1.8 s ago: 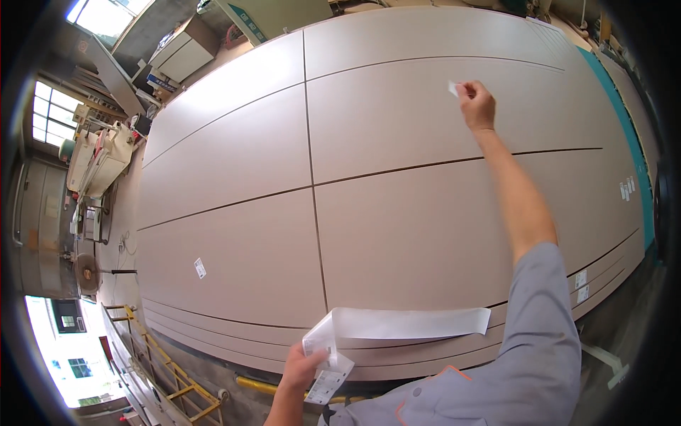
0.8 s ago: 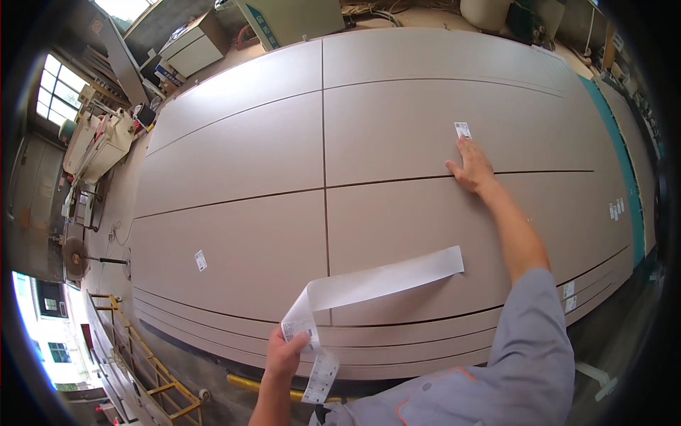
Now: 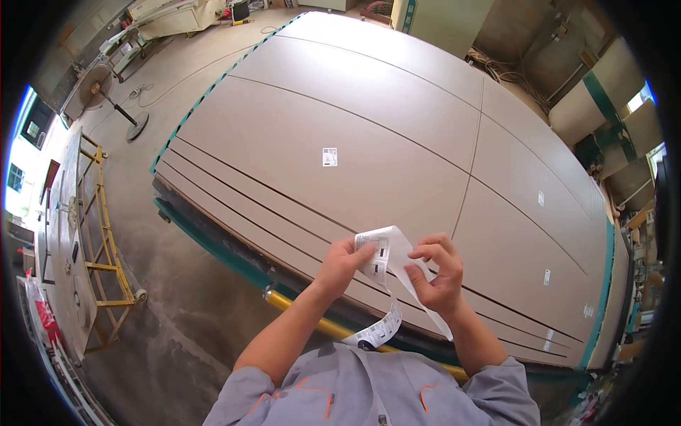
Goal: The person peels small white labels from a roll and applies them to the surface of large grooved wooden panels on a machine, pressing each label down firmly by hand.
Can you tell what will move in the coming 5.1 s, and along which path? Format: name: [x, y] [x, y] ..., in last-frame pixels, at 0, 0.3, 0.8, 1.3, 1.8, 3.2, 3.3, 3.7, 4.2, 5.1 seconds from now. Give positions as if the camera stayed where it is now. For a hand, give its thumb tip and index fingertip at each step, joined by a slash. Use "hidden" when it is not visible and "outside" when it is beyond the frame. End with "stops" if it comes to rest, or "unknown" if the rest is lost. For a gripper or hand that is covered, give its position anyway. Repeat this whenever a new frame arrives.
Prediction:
strip of white labels on backing paper: [378, 253] [326, 221] [322, 203] [325, 216] [295, 226] [73, 215] [69, 201] [85, 135] [148, 55] outside
small white label: hidden hidden [306, 168] [417, 100] [410, 105] hidden hidden hidden hidden hidden
left hand: [374, 246]/[380, 246] [318, 208]/[337, 209] [327, 203]/[337, 200] [324, 221]/[330, 217] [296, 233]/[303, 228] [70, 215]/[69, 218] [67, 202]/[60, 207] [83, 140]/[75, 141] [145, 57]/[148, 57] outside
right hand: [408, 263]/[409, 250] [341, 231]/[335, 206] [334, 185]/[335, 180] [420, 104]/[422, 105] [396, 131]/[412, 120] [77, 214]/[77, 205] [75, 199]/[74, 192] [89, 133]/[88, 128] [150, 51]/[150, 54] outside

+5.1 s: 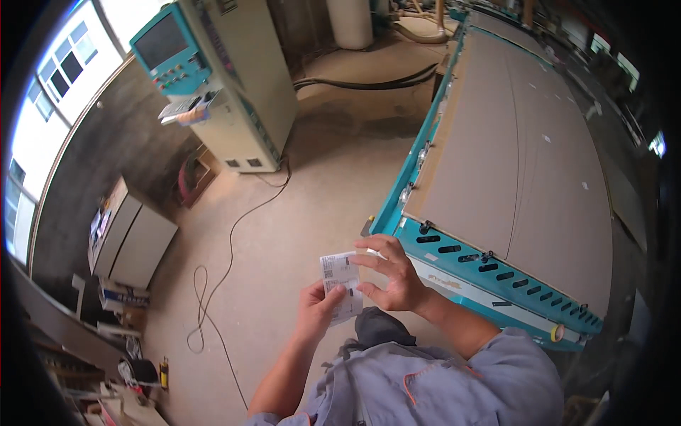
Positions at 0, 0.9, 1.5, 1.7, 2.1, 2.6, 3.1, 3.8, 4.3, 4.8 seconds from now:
strip of white labels on backing paper: [339, 279] [344, 93] [384, 62] [404, 54] [420, 55] [425, 47] [434, 42] [433, 63] [428, 84] [417, 80]
small white label: hidden [372, 72] [463, 62] [470, 62] [509, 79] [494, 73] stops
small white label: hidden hidden hidden hidden hidden hidden hidden [437, 61] [499, 152] [485, 140]
left hand: [342, 286]/[347, 284] [341, 95]/[347, 96] [383, 62]/[385, 64] [402, 53]/[404, 55] [417, 53]/[418, 55] [423, 45]/[424, 48] [429, 38]/[433, 41] [433, 64]/[435, 68] [418, 80]/[420, 85] [407, 78]/[410, 81]
right hand: [364, 284]/[357, 261] [379, 81]/[378, 83] [468, 66]/[468, 68] [473, 66]/[474, 66] [511, 83]/[511, 83] [483, 79]/[493, 78] [426, 45]/[428, 47] [440, 65]/[442, 64] [500, 157]/[500, 159] [472, 137]/[483, 141]

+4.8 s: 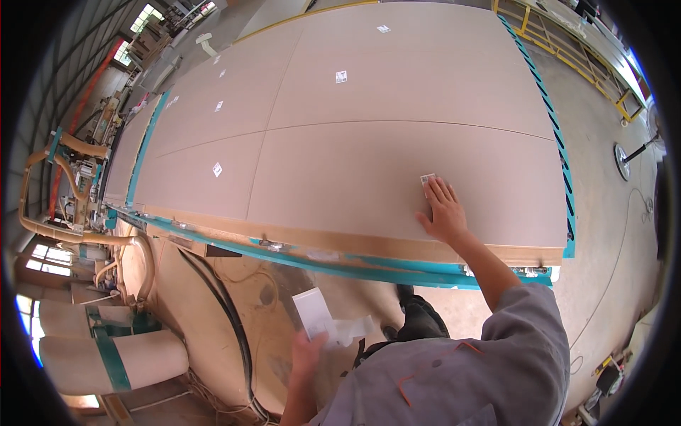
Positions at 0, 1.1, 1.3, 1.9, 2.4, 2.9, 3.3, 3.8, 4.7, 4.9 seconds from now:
strip of white labels on backing paper: [316, 316] [512, 388] [591, 364] [646, 283] [655, 189] [618, 68] [595, 38] [562, 2] outside outside
left hand: [323, 335]/[323, 326] [503, 382]/[502, 372] [570, 371]/[571, 360] [616, 290]/[612, 288] [634, 183]/[631, 183] [616, 89]/[608, 76] [591, 47]/[589, 46] [557, 10]/[555, 10] outside outside
right hand: [424, 204]/[427, 184] [497, 383]/[494, 374] [582, 358]/[580, 355] unknown

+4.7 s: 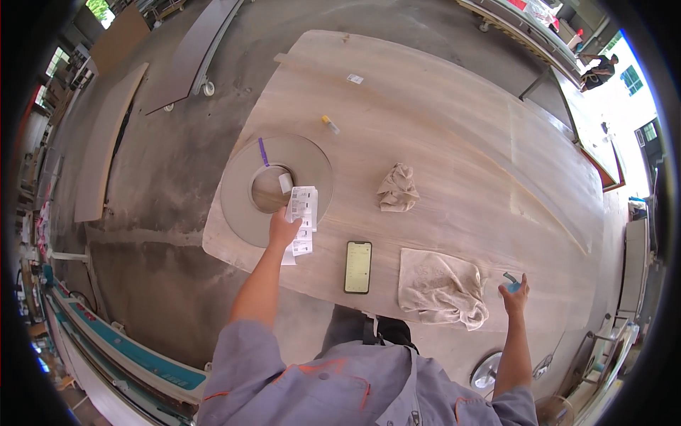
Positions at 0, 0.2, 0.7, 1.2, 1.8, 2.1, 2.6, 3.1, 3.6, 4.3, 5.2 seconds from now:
clear bottle with blue lid: [512, 284] [510, 282] [375, 224] [339, 218] stops
black smartphone: [358, 267] [358, 267] [359, 264] [330, 262] [328, 265] stops
small crumpled beige rag: [398, 189] [398, 189] [398, 189] [398, 189] [398, 188] [401, 203] [300, 192] [282, 197] stops
large beige cloth: [443, 288] [443, 288] [443, 288] [443, 288] [437, 291] [478, 323] [468, 394] [476, 306] [392, 294] [408, 318] [363, 331]
long thin wooden strip: [468, 138] [468, 138] [468, 138] [468, 138] [468, 138] [468, 138] [468, 138] [468, 138] [468, 149] [461, 124] [490, 151]
left hand: [300, 220]/[292, 210] [293, 234]/[276, 218] [371, 285]/[351, 260] [337, 287]/[320, 261] [395, 202]/[396, 186] [399, 191]/[398, 190] [298, 171]/[292, 152] [461, 334]/[472, 319] [398, 316]/[393, 307] [420, 332]/[409, 329] [366, 362]/[343, 347]
right hand: [504, 289]/[524, 274] [504, 288]/[516, 275] [379, 231]/[369, 208] [370, 245]/[375, 208] [449, 315]/[456, 309] [499, 348]/[502, 338] [483, 393]/[487, 391] [490, 305]/[481, 296] [515, 194]/[519, 175] [515, 157]/[521, 148] [389, 327]/[374, 322]

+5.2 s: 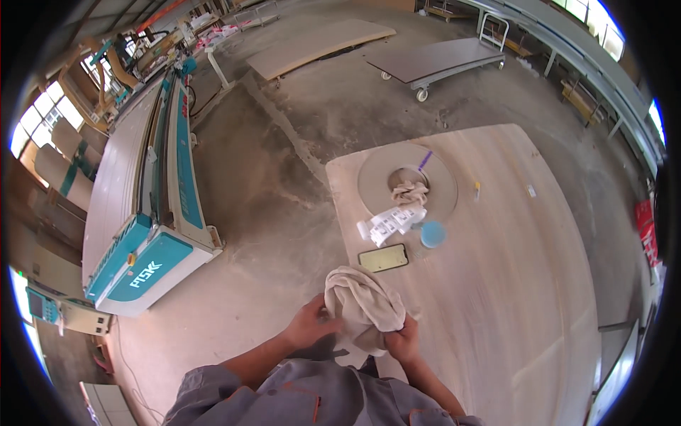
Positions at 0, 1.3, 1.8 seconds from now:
left hand: [340, 321]/[339, 298] [170, 250]/[171, 252] [137, 207]/[132, 208]
right hand: [383, 321]/[380, 306] [220, 223]/[218, 216] [226, 189]/[231, 183]

